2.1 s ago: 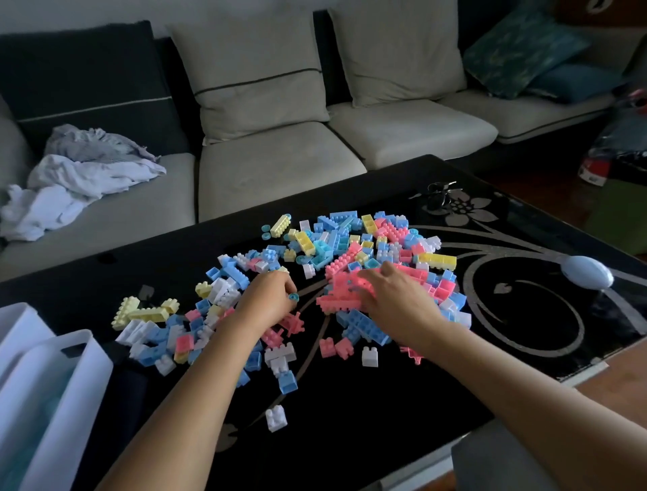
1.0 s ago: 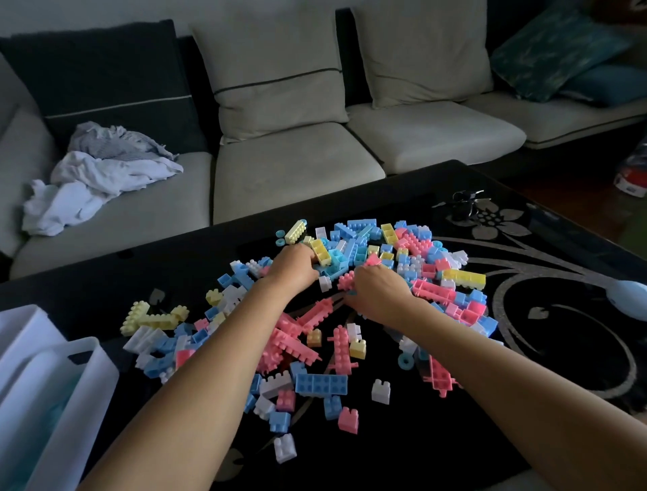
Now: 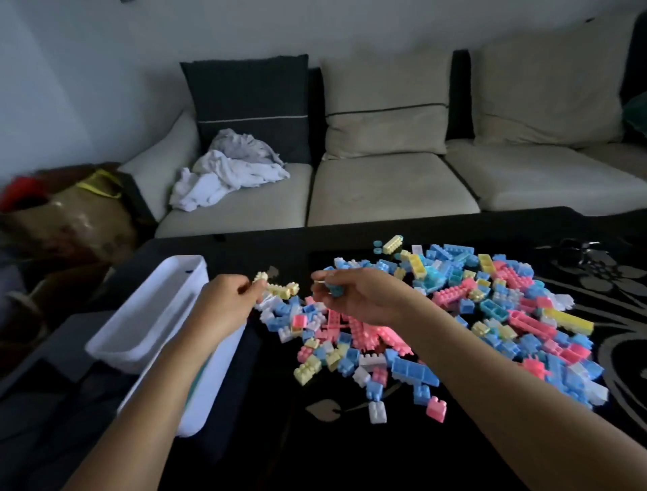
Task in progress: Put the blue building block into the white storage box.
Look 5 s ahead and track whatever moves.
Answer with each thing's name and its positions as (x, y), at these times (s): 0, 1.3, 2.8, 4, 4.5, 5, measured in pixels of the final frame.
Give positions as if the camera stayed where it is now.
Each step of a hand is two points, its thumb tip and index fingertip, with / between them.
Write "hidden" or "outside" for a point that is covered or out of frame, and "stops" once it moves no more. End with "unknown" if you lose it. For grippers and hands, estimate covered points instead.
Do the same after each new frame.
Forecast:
teal building block: (434, 277) (434, 277) (431, 279) (381, 264) (181, 319) hidden
teal building block: (492, 310) (492, 310) (495, 297) (459, 297) (255, 286) hidden
left hand: (261, 277)/(251, 302) (436, 358)/(430, 336) (434, 291)/(415, 287) (383, 258)/(384, 270) (188, 322)/(181, 333) (210, 288)/(207, 284)
right hand: (326, 282)/(314, 280) (495, 386)/(461, 366) (483, 301)/(488, 291) (447, 276)/(438, 284) (243, 274)/(238, 277) (233, 278)/(224, 283)

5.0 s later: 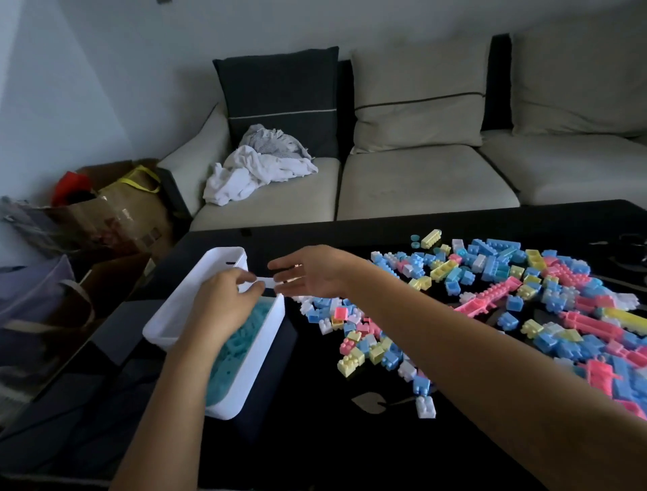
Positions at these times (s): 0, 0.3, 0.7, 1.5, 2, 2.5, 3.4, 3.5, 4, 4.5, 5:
left hand: (260, 278)/(255, 274) (373, 249)/(374, 238) (449, 265)/(451, 262) (417, 214)/(422, 226) (428, 249)/(421, 235) (426, 239)/(416, 236) (248, 296)/(241, 306) (243, 310)/(236, 307) (275, 320)/(269, 321) (338, 250)/(328, 235) (433, 215)/(441, 212)
right hand: (282, 268)/(271, 274) (395, 235)/(389, 239) (465, 256)/(453, 259) (469, 273)/(461, 262) (467, 273)/(459, 263) (471, 264)/(467, 255) (296, 277)/(294, 267) (269, 287)/(267, 277) (309, 267)/(300, 269) (443, 243)/(427, 241) (464, 260)/(441, 239)

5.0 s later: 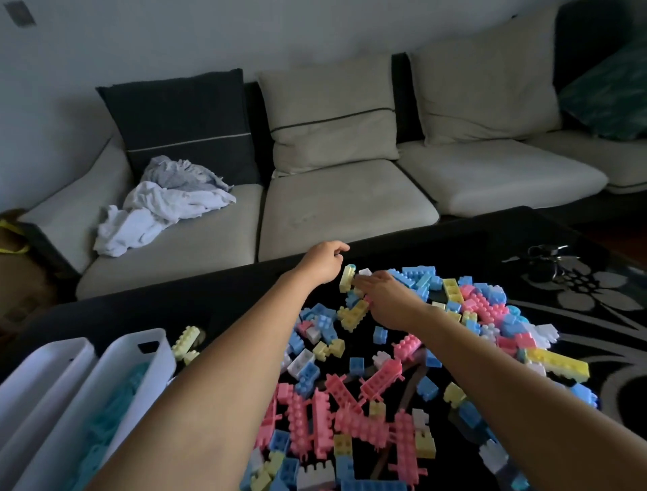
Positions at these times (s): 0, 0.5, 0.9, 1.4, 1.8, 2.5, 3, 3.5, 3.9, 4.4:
pale yellow long block: (348, 277) (333, 293) (319, 306) stops
small teal wheel: hidden hidden (347, 298) (347, 298) (354, 297) (306, 263) hidden hidden hidden hidden
teal wheel piece: hidden hidden hidden (369, 317) (369, 317) (369, 317) (352, 322) (361, 292) (366, 291) (365, 282)
left hand: (337, 254)/(347, 247) (348, 266)/(356, 270) (317, 297)/(319, 297) (339, 278)/(341, 285) (354, 302)/(346, 298) (309, 263)/(315, 262) (310, 313)/(309, 312) (312, 317)/(310, 311) (314, 312)/(306, 303) (315, 318)/(308, 315)
right hand: (378, 302)/(351, 280) (372, 299)/(341, 288) (355, 312)/(336, 313) (391, 292)/(379, 289) (393, 300)/(382, 290) (373, 285)/(364, 282) (351, 319)/(346, 310) (356, 284)/(350, 280) (360, 281)/(353, 282) (364, 272)/(352, 269)

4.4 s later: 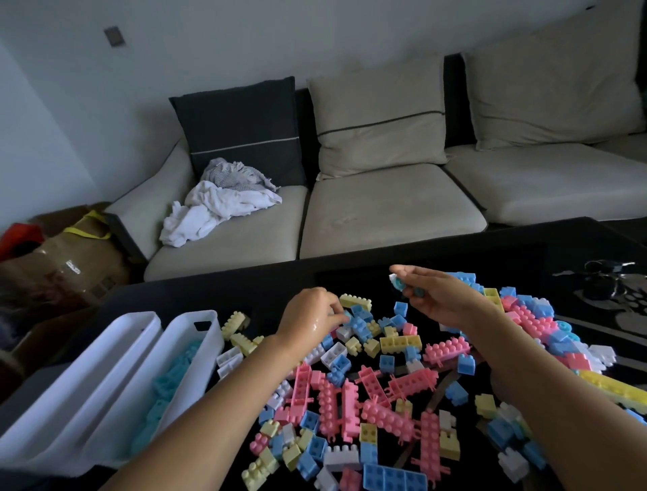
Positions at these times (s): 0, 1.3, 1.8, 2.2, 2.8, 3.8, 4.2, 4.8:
teal building block: hidden (467, 327) (467, 327) (467, 327) (467, 327) (451, 336) (428, 337) (405, 304)
teal building block: hidden hidden hidden hidden (476, 296) (483, 303) (487, 306) (496, 310)
left hand: (348, 314)/(342, 311) (151, 368)/(163, 363) (248, 333)/(258, 317) (396, 296)/(415, 287) (438, 300)/(441, 296) (465, 344)/(465, 336) (434, 345)/(420, 320) (405, 310)/(398, 320)
right hand: (399, 274)/(387, 271) (200, 303)/(197, 313) (406, 292)/(404, 293) (510, 302)/(483, 269) (477, 301)/(461, 286) (482, 328)/(464, 322) (476, 313)/(470, 301) (479, 287)/(470, 292)

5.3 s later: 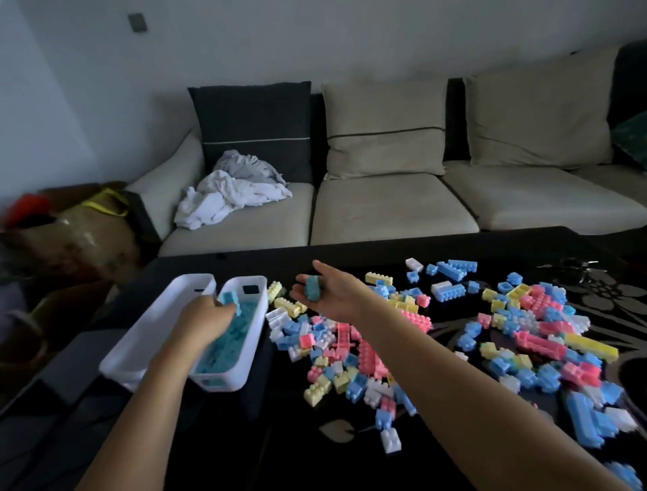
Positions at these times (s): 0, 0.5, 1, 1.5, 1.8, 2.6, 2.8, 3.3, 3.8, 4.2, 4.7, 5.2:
teal ring wheel: (540, 417) (540, 417) (540, 417) (540, 417) (534, 413) hidden hidden hidden (613, 332) (521, 316) (271, 297) hidden
small teal block: hidden hidden hidden hidden (504, 360) hidden hidden hidden (520, 334) (413, 298) (223, 321) hidden
left hand: (228, 307)/(223, 321) (221, 313)/(218, 325) (397, 303)/(405, 301) (512, 361)/(524, 361) (497, 356)/(500, 352) (538, 323)/(532, 324) (533, 330)/(534, 333) (520, 332)/(526, 337) (536, 348)/(518, 336) (422, 283)/(428, 297) (228, 311)/(232, 316) (260, 292)/(265, 290)
right hand: (309, 264)/(294, 281) (255, 258)/(251, 273) (421, 268)/(416, 275) (561, 424)/(539, 407) (533, 425)/(519, 404) (567, 343)/(561, 330) (561, 341)/(558, 322) (598, 307)/(598, 310) (599, 308)/(597, 312) (507, 301)/(504, 302) (264, 279)/(262, 276) (272, 269)/(271, 273)

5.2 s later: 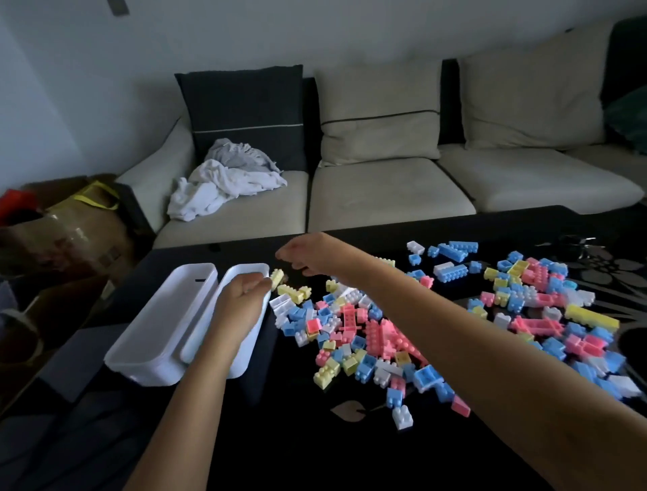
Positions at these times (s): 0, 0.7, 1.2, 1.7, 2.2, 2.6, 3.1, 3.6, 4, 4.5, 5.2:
pink chassis block: (572, 404) (572, 404) (572, 404) (572, 404) (572, 404) (572, 404) (572, 404) (577, 437) (545, 390) (461, 338) (457, 313)
teal rectangular block: (594, 389) (594, 389) (594, 389) (594, 389) (594, 389) (594, 389) (594, 389) (609, 425) (572, 380) (486, 325) (529, 305)
small teal wheel: hidden hidden (566, 337) (570, 315) (529, 308) hidden hidden hidden hidden hidden hidden
teal wheel piece: hidden (580, 283) (580, 283) (576, 284) (572, 285) (569, 286) (567, 283) (565, 280) (563, 277) hidden hidden
left hand: (268, 277)/(273, 275) (563, 344)/(567, 334) (576, 333)/(570, 321) (571, 313)/(561, 313) (537, 309)/(524, 302) (490, 273)/(502, 276) (520, 287)/(513, 296) (566, 448)/(547, 398) (518, 374)/(522, 364) (444, 331)/(462, 317) (436, 299)/(452, 279)
right hand: (280, 253)/(278, 258) (582, 325)/(571, 322) (613, 322)/(606, 317) (617, 290)/(604, 281) (582, 288)/(548, 281) (589, 280)/(563, 271) (561, 291)/(553, 289) (545, 271)/(541, 267) (574, 268)/(555, 268) (500, 310)/(485, 313) (492, 316)/(495, 298)

